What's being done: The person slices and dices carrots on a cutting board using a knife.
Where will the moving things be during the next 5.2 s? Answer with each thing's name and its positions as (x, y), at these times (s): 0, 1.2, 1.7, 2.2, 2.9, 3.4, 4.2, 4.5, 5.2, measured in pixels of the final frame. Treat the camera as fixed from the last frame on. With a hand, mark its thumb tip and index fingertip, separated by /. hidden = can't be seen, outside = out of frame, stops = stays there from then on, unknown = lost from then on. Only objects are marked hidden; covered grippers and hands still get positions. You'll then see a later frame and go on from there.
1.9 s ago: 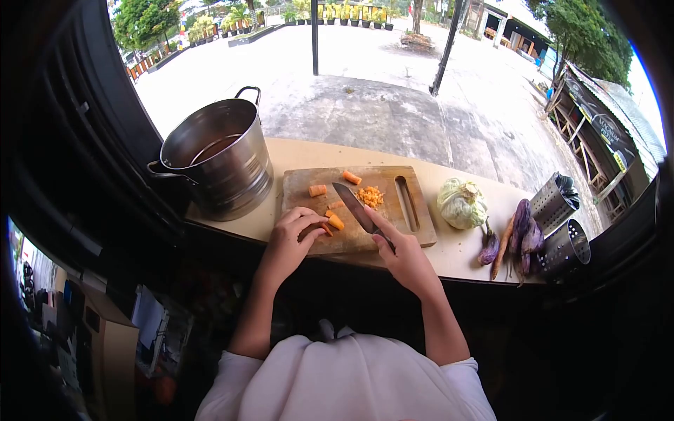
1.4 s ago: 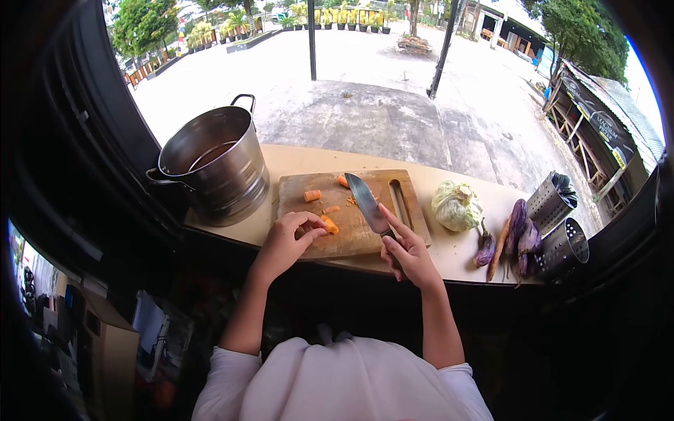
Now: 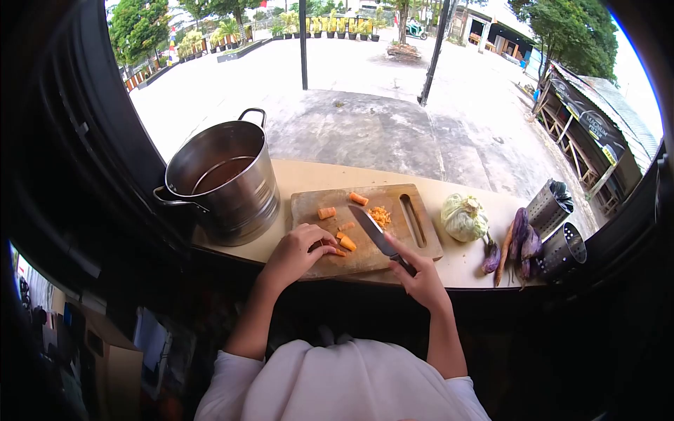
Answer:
kitchen knife with black handle: (381, 240) (428, 235) (437, 224) (420, 231) (427, 231) (428, 231) (427, 230) stops
short thick carrot chunk: (326, 213) (326, 213) (326, 213) (326, 213) (326, 213) (326, 213) (343, 164) hidden hidden
bunch of flat carrot slices: (347, 242) (347, 242) (347, 242) (347, 242) (345, 240) (329, 231) stops
left hand: (331, 249)/(331, 241) (328, 237)/(338, 225) (335, 257)/(336, 250) (325, 262)/(330, 253) (341, 241)/(352, 236) (324, 250)/(339, 223) (351, 167)/(345, 171) (350, 165)/(344, 170) (344, 245)/(337, 203)
right hand: (391, 264)/(386, 233) (423, 249)/(428, 227) (428, 248)/(437, 227) (416, 257)/(422, 229) (424, 254)/(432, 229) stops

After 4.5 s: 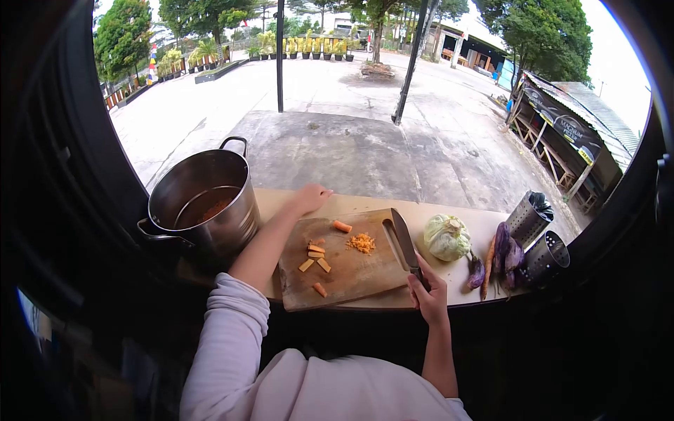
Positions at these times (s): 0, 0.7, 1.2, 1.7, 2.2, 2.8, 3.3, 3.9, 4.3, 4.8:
kitchen knife with black handle: (409, 253) (406, 254) (405, 254) (406, 253) (409, 253) (408, 252) (343, 288) (334, 280) stops
bunch of flat carrot slices: (315, 257) (317, 257) (320, 243) stops
narrow carrot slice: (320, 289) (320, 289) (320, 289) (320, 289) (320, 286) (322, 272) stops
left hand: (331, 192)/(325, 197) (331, 273)/(321, 232) (336, 250)/(327, 212) (339, 250)/(332, 209) (323, 294)/(318, 282) (319, 277)/(315, 268) (324, 289)/(319, 277) stops

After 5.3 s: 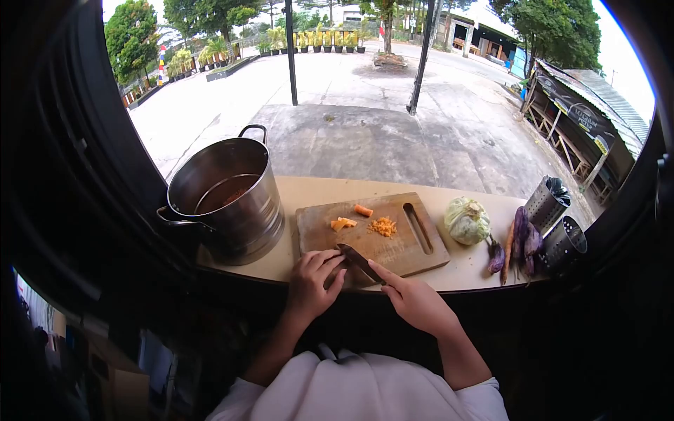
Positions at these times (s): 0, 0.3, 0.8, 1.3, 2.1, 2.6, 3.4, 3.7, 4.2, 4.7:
left hand: (341, 272)/(343, 258) (340, 272)/(340, 259) (339, 270)/(342, 258) (339, 271)/(342, 259) (353, 278)/(346, 242) (350, 277)/(347, 242) (344, 273)/(348, 246) (333, 265)/(341, 244) (340, 262)/(350, 243) (343, 258)/(352, 250)
right hand: (385, 291)/(372, 260) (386, 294)/(367, 267) (383, 293)/(371, 262) (382, 297)/(369, 264) (382, 292)/(367, 261) (385, 289)/(367, 259) (384, 295)/(366, 266) (387, 302)/(364, 274) (391, 301)/(375, 271) (397, 303)/(379, 273)

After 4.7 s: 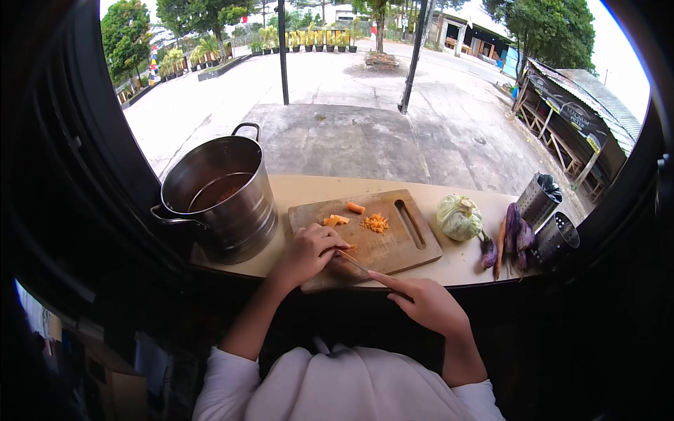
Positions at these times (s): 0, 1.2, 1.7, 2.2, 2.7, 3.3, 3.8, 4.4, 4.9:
kitchen knife with black handle: (366, 272) (437, 227) (432, 239) (432, 238) (433, 240) (429, 241) (429, 243) (427, 243) (419, 246)
left hand: (336, 255)/(345, 247) (341, 254)/(342, 242) (344, 251)/(336, 244) (343, 256)/(344, 244) (344, 252)/(339, 248) (350, 252)/(341, 246) (339, 239)/(334, 234) (348, 259)/(343, 251) (346, 261)/(341, 254)
right hand: (391, 299)/(373, 269) (432, 256)/(437, 230) (427, 259)/(430, 233) (426, 258)/(430, 231) (429, 262)/(432, 236) (427, 264)/(427, 238) (426, 266)/(424, 240) (428, 266)/(426, 237) (426, 268)/(421, 240)

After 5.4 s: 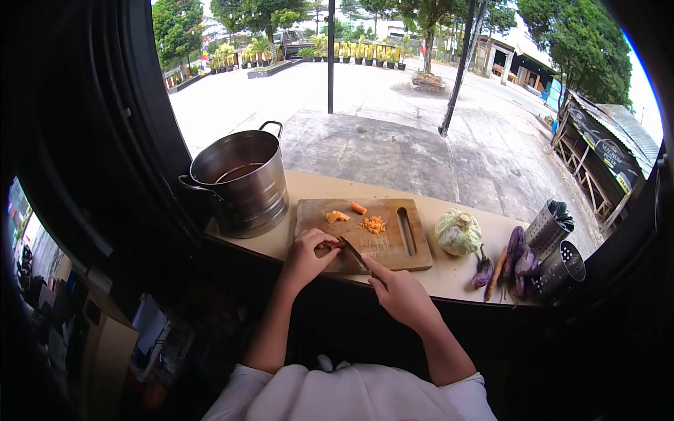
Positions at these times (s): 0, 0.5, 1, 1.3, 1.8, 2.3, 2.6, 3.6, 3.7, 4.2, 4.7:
kitchen knife with black handle: (362, 263) (385, 237) (438, 233) (435, 232) (432, 233) (432, 233) (432, 233) (400, 245) (377, 258) (355, 263) (358, 257)
slender carrot chunk: (357, 207) (357, 207) (361, 205) (319, 174) (321, 183) (315, 183) (312, 182) (314, 191) stops
left hand: (337, 251)/(334, 243) (332, 241)/(330, 235) (358, 212)/(363, 205) (326, 185)/(325, 177) (323, 190)/(319, 175) (321, 189)/(323, 184) (318, 190)/(314, 183) (340, 252)/(334, 241) (338, 251)/(334, 241) (333, 250)/(332, 247) (333, 250)/(330, 247)
right hand: (373, 281)/(366, 255) (390, 262)/(393, 234) (435, 251)/(434, 240) stops

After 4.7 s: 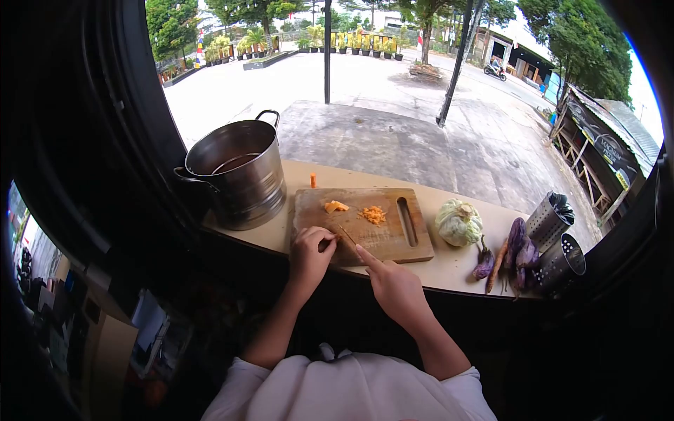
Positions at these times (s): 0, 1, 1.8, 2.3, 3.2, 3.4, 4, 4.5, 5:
kitchen knife with black handle: (358, 248) (352, 252) (352, 249) (348, 244) (347, 246) (346, 246) (348, 241) (346, 247) (338, 238)
right hand: (371, 273)/(360, 248) (367, 277)/(354, 252) (366, 277)/(355, 248) (363, 271)/(353, 243) (362, 271)/(350, 243) (360, 274)/(349, 246) (360, 265)/(351, 238) (360, 274)/(351, 247) (353, 262)/(343, 235)

